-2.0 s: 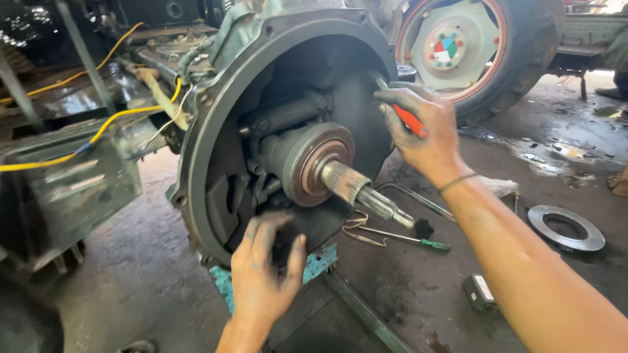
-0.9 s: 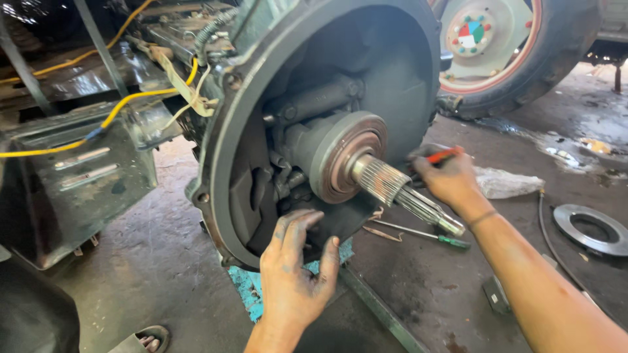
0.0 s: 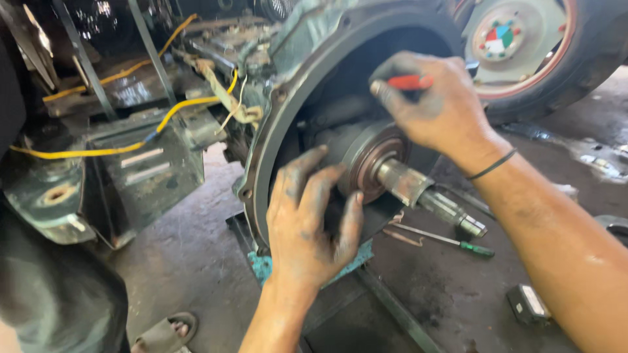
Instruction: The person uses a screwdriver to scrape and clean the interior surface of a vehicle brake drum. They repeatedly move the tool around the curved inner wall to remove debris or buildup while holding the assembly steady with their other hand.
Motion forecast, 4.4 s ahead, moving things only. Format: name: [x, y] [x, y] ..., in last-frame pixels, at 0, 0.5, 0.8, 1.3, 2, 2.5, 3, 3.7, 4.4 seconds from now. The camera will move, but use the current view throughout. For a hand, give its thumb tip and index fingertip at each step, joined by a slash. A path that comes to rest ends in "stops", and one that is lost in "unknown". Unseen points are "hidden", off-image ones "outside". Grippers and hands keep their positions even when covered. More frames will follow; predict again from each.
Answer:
small brush with orange handle: [394, 83] [403, 108] [422, 87] [371, 161] [368, 176] [347, 198] [370, 228] [361, 232] [367, 215]
left hand: [353, 195]/[337, 169] [340, 209]/[328, 179] [328, 197]/[324, 190] [333, 207]/[319, 213] [299, 191]/[306, 178] [273, 191]/[286, 172] [249, 214]/[261, 202] [282, 209]/[284, 209] [285, 217]/[285, 215]
right hand: [378, 92]/[380, 85] [387, 107]/[375, 100] [418, 110]/[402, 78] [364, 171]/[345, 151] [353, 188]/[338, 177] [342, 209]/[327, 193] [353, 232]/[336, 217] [356, 244]/[346, 233] [366, 212]/[358, 209]

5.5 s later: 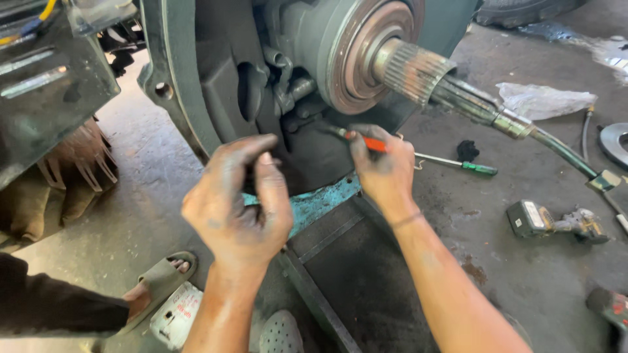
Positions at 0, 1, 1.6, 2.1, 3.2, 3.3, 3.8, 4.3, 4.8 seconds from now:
small brush with orange handle: [355, 138] [333, 145] [326, 137] [350, 140] [362, 132] [392, 122] [354, 131] [334, 140] [332, 138]
left hand: [259, 149]/[267, 140] [260, 148]/[268, 118] [239, 145]/[242, 122] [233, 142]/[232, 128] [225, 148]/[215, 127] [224, 149]/[217, 129] [225, 147]/[220, 126] [224, 148]/[220, 129] [223, 144]/[223, 132]
right hand: [350, 135]/[349, 126] [333, 141]/[334, 135] [325, 144]/[325, 132] [344, 137]/[345, 131] [367, 132]/[368, 131] [376, 129]/[381, 127] [351, 132]/[352, 130] [334, 141]/[335, 141] [335, 139]/[329, 133]

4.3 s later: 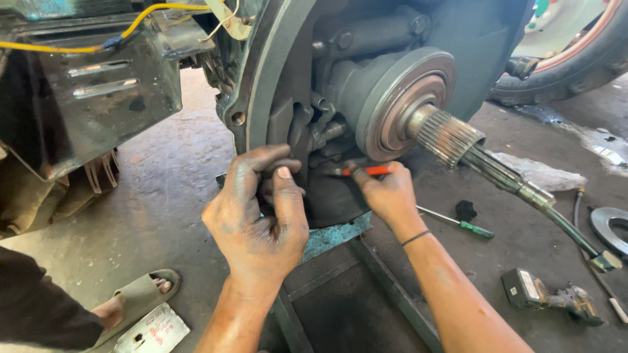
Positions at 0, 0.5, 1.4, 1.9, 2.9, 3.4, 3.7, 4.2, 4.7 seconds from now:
small brush with orange handle: [353, 172] [353, 170] [380, 175] [404, 164] [353, 170] [379, 176] [383, 184] [386, 204] [357, 206]
right hand: [353, 173]/[353, 173] [355, 171]/[351, 165] [383, 177]/[382, 168] [386, 160]/[385, 152] [355, 175]/[347, 164] [377, 175]/[367, 166] [383, 189]/[374, 179] [382, 207]/[372, 197] [353, 218]/[344, 208]

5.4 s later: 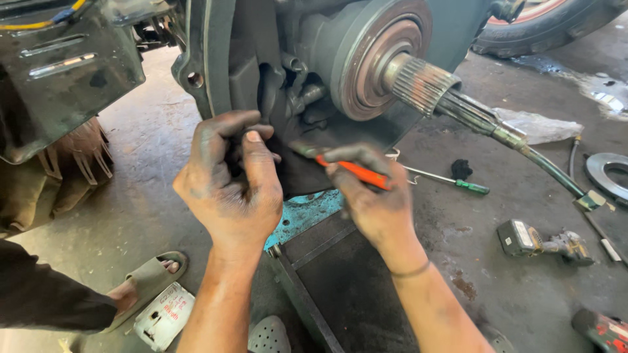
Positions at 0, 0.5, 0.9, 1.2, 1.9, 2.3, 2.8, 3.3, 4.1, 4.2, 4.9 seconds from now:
small brush with orange handle: [336, 164] [352, 160] [356, 145] [348, 150] [389, 135] [371, 138] [337, 146] [332, 141] [393, 163] [401, 165] [365, 163]
left hand: [246, 132]/[249, 119] [246, 131]/[249, 118] [247, 136]/[250, 122] [249, 139]/[252, 128] [254, 132]/[257, 118] [251, 131]/[254, 118] [248, 126]/[252, 117] [246, 129]/[252, 123] [243, 135]/[251, 124] [250, 129]/[258, 127] [272, 133]/[278, 127]
right hand: [338, 175]/[334, 166] [347, 158]/[349, 146] [360, 153]/[360, 138] [346, 157]/[347, 139] [374, 131]/[373, 121] [367, 146]/[366, 135] [337, 151]/[330, 143] [329, 144]/[323, 137] [392, 176]/[380, 167] [409, 179]/[393, 169] [362, 171]/[353, 163]

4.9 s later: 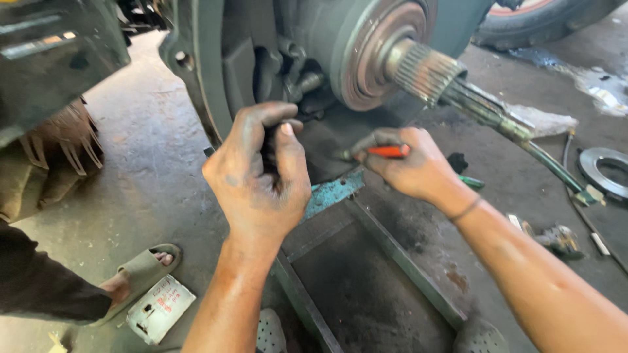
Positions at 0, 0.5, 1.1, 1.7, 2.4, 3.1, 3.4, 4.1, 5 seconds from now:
small brush with orange handle: [369, 152] [403, 137] [417, 161] [431, 145] [409, 133] [376, 135] [366, 140] [376, 150] [399, 150]
left hand: [278, 116]/[286, 109] [274, 127]/[279, 116] [317, 134]/[320, 117] [342, 173]/[339, 150] [341, 171]/[336, 151] [310, 167]/[330, 133] [298, 158]/[319, 125] [290, 155]/[314, 124] [319, 158]/[342, 129]
right hand: [366, 160]/[357, 152] [400, 143]/[391, 130] [415, 159]/[408, 147] [428, 149]/[433, 133] [408, 142]/[404, 128] [380, 131]/[383, 120] [365, 127]/[365, 123] [389, 150]/[377, 144] [400, 158]/[394, 149]

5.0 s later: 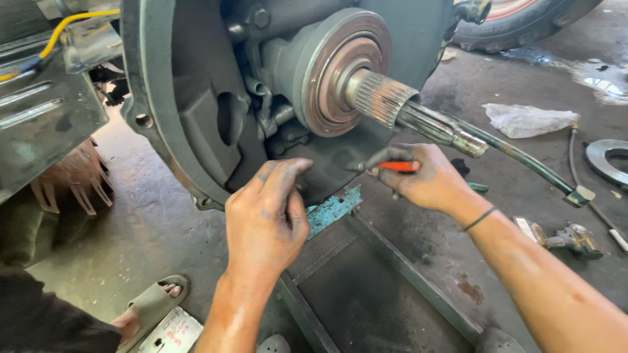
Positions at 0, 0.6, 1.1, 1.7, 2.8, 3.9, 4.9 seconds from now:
small brush with orange handle: [381, 167] [406, 167] [385, 137] [379, 140] [353, 171] [341, 179] [344, 163]
left hand: [288, 189]/[305, 160] [289, 200]/[304, 175] [286, 203]/[296, 171] [285, 208]/[295, 170] [254, 206]/[268, 180] [280, 209]/[293, 171] [286, 205]/[297, 170]
right hand: [382, 174]/[376, 165] [399, 173]/[394, 165] [377, 147]/[369, 134] [361, 139]/[366, 124] [366, 177]/[357, 173] [354, 182]/[344, 178] [345, 166]/[342, 162]

